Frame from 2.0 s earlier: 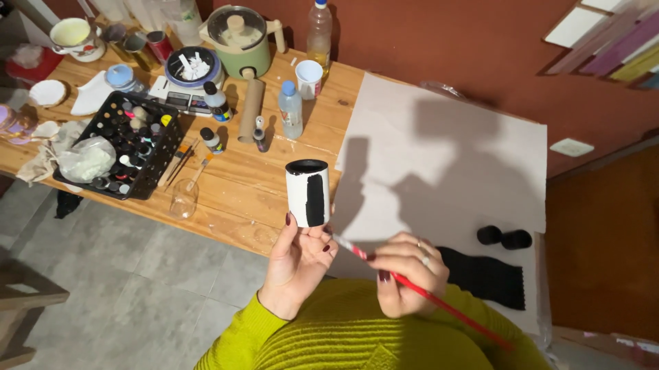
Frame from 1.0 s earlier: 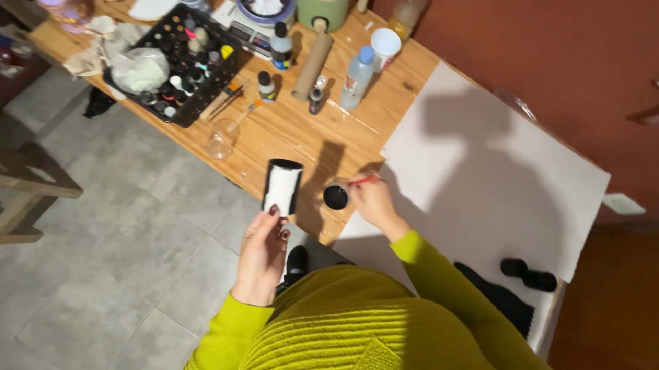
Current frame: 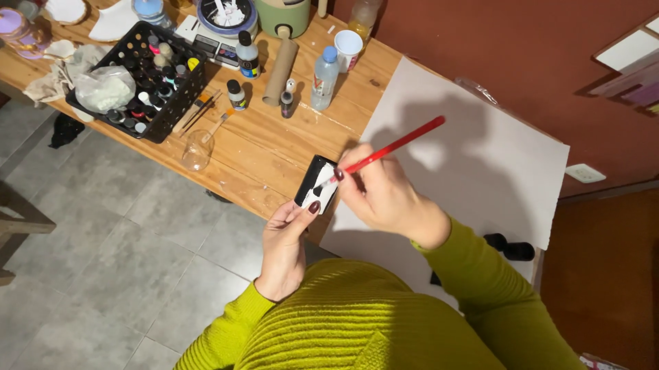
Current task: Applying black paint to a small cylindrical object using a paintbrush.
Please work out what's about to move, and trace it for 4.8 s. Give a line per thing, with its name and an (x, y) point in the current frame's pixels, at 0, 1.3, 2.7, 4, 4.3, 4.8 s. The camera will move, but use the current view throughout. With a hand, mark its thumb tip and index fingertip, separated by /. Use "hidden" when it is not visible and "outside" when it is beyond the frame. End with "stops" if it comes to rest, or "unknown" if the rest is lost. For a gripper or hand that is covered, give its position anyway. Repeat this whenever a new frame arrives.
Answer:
red-handled paintbrush: (381, 153) (429, 131) (403, 270) (406, 282) (407, 282) (450, 195)
left hand: (310, 209)/(308, 195) (314, 213)/(313, 200) (312, 211)/(315, 211) (313, 209)/(315, 207) (312, 210)/(316, 205) (315, 212)/(321, 206)
right hand: (339, 175)/(345, 166) (370, 151)/(375, 146) (365, 236)/(368, 231) (371, 260)/(373, 252) (373, 253)/(374, 247) (417, 196)/(409, 201)

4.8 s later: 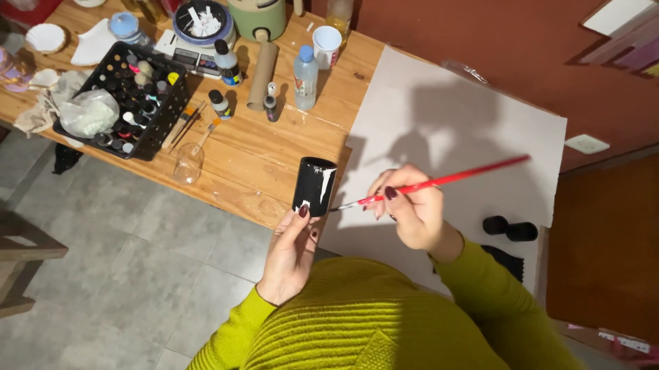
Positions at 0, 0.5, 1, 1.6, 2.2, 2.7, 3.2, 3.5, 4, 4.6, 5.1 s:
red-handled paintbrush: (430, 183) (428, 193) (442, 189) (438, 235) (430, 243) (429, 249) (434, 242) (433, 243) (435, 251) (439, 246) (440, 246)
left hand: (302, 212)/(309, 205) (307, 213)/(313, 206) (306, 216)/(315, 206) (305, 217)/(314, 206) (305, 217)/(312, 208) (306, 217)/(313, 207) (306, 220)/(313, 209) (307, 221)/(313, 210) stops
right hand: (398, 187)/(390, 192) (376, 202)/(371, 202) (408, 187)/(389, 187) (394, 208)/(384, 201) (394, 210)/(385, 204) (387, 212)/(378, 209) (389, 212)/(382, 208) (391, 214)/(382, 209) (392, 216)/(384, 212) (392, 213)/(387, 208) (392, 216)/(383, 213)

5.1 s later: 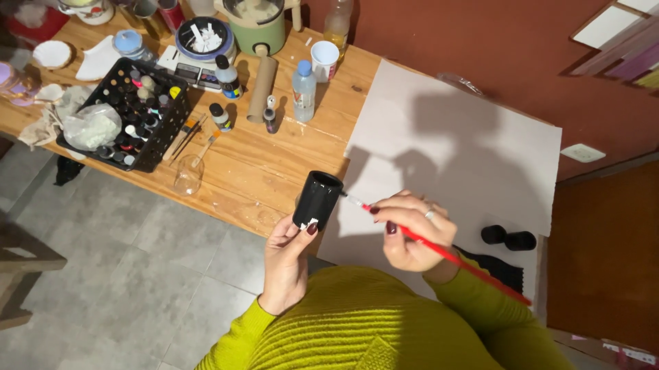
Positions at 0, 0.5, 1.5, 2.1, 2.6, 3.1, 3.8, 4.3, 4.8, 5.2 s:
small black-and-white cylindrical holder: (318, 200) (317, 203) (318, 204) (319, 201) (319, 201) (321, 201) (321, 205) (239, 201) (209, 212) (277, 195)
red-handled paintbrush: (435, 248) (436, 255) (434, 272) (420, 267) (425, 277) (454, 229) (472, 187) (340, 183) (316, 187) (385, 168)
left hand: (311, 228)/(307, 212) (314, 233)/(300, 209) (312, 233)/(301, 210) (302, 223)/(311, 216) (306, 226)/(312, 219) (302, 222)/(317, 218) (301, 224)/(319, 214) (218, 226)/(257, 206) (190, 238)/(225, 214) (261, 222)/(239, 206)
right hand: (386, 219)/(378, 216) (384, 226)/(373, 218) (390, 234)/(382, 228) (398, 236)/(388, 229) (386, 245)/(378, 239) (423, 229)/(407, 226) (418, 190)/(399, 190) (330, 191)/(330, 188) (313, 194)/(314, 191) (365, 176)/(368, 170)

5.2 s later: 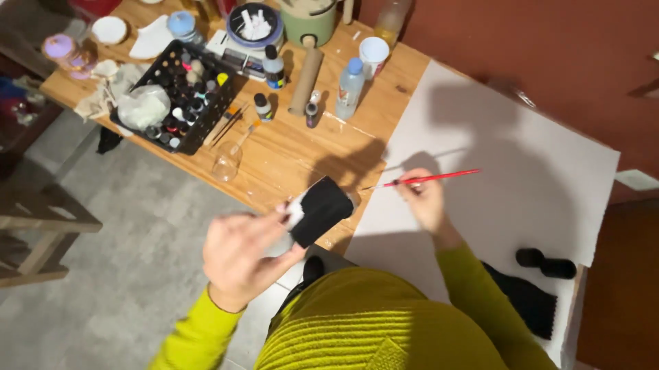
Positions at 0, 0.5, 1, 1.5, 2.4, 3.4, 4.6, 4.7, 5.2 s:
small black-and-white cylindrical holder: (319, 211) (379, 234) (378, 236) (377, 239) (391, 243) (391, 240) stops
red-handled paintbrush: (422, 179) (536, 208) (491, 199) (522, 188) (525, 217) (524, 207) (539, 228) (526, 243) (522, 200)
left hand: (301, 236)/(282, 221) (329, 225)/(374, 250) (331, 227)/(367, 251) (333, 229)/(355, 252) (355, 272)/(383, 254) (354, 273)/(379, 253) (352, 269)/(379, 250) (352, 267)/(379, 247) (351, 255)/(382, 251)
right hand: (399, 184)/(404, 179) (502, 217)/(515, 205) (443, 219)/(457, 206) (471, 210)/(480, 196) (470, 227)/(489, 216) (482, 212)/(469, 220) (481, 223)/(473, 228) (469, 231)/(463, 235) (478, 201)/(474, 212)

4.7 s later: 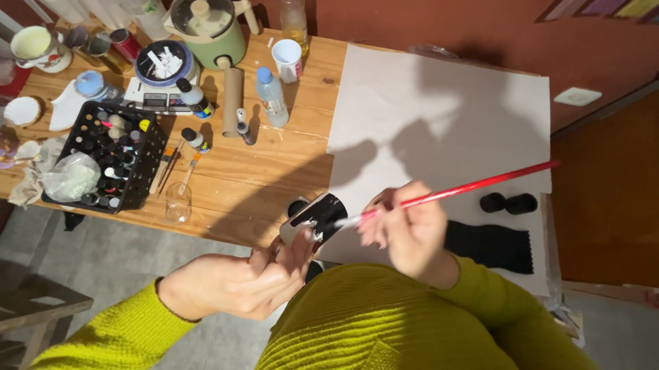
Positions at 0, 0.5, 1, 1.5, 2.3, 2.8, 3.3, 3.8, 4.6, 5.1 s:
small black-and-white cylindrical holder: (315, 221) (315, 223) (313, 223) (314, 225) (314, 224) (313, 225) (305, 223) (244, 216) (261, 204) (263, 201)
red-handled paintbrush: (443, 194) (433, 155) (425, 148) (436, 141) (426, 161) (447, 162) (451, 162) (305, 201) (389, 182) (341, 259)
left hand: (285, 263)/(304, 237) (278, 252)/(306, 240) (267, 244)/(304, 238) (272, 250)/(305, 240) (276, 253)/(306, 241) (285, 263)/(301, 241) (276, 258)/(286, 241) (232, 236)/(241, 236) (243, 222)/(278, 217) (246, 221)/(275, 213)
right hand: (391, 197)/(388, 203) (395, 167)/(395, 179) (382, 166)/(383, 178) (392, 160)/(393, 171) (382, 179)/(384, 190) (405, 171)/(403, 181) (412, 167)/(410, 178) (298, 211)/(303, 208) (359, 181)/(354, 179) (310, 229)/(299, 223)

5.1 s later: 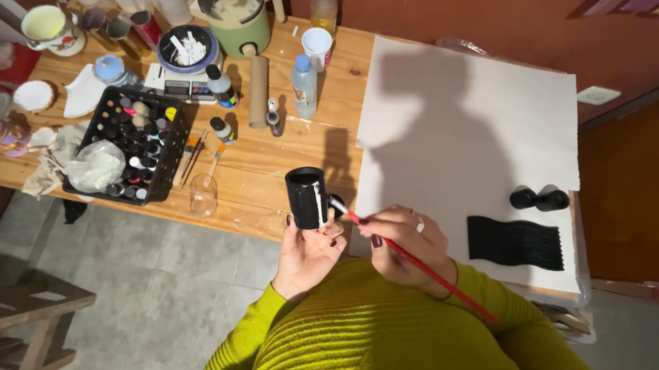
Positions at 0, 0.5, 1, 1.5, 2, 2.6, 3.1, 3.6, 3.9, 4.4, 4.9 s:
small black-and-white cylindrical holder: (307, 197) (261, 199) (233, 219) (267, 194) (282, 183) (285, 186) (289, 187) (305, 183) (324, 184) (337, 182) (322, 156)
red-handled paintbrush: (414, 261) (422, 189) (333, 193) (415, 189) (389, 257) (386, 264) (386, 268) (421, 273) (447, 276) (481, 282) (462, 248)
left hand: (291, 217)/(319, 209) (246, 220)/(284, 212) (219, 244)/(257, 225) (252, 215)/(286, 205) (264, 204)/(296, 197) (265, 206)/(296, 200) (272, 209)/(301, 200) (286, 207)/(327, 197) (306, 206)/(336, 196) (321, 210)/(361, 197) (310, 181)/(333, 181)
right hand: (376, 228)/(369, 222) (401, 184)/(405, 177) (327, 199)/(328, 197) (391, 188)/(387, 183) (366, 234)/(358, 227) (360, 242)/(351, 231) (365, 247)/(356, 234) (397, 258)/(393, 245) (427, 263)/(418, 254) (460, 271)/(453, 260) (455, 253)/(459, 238)

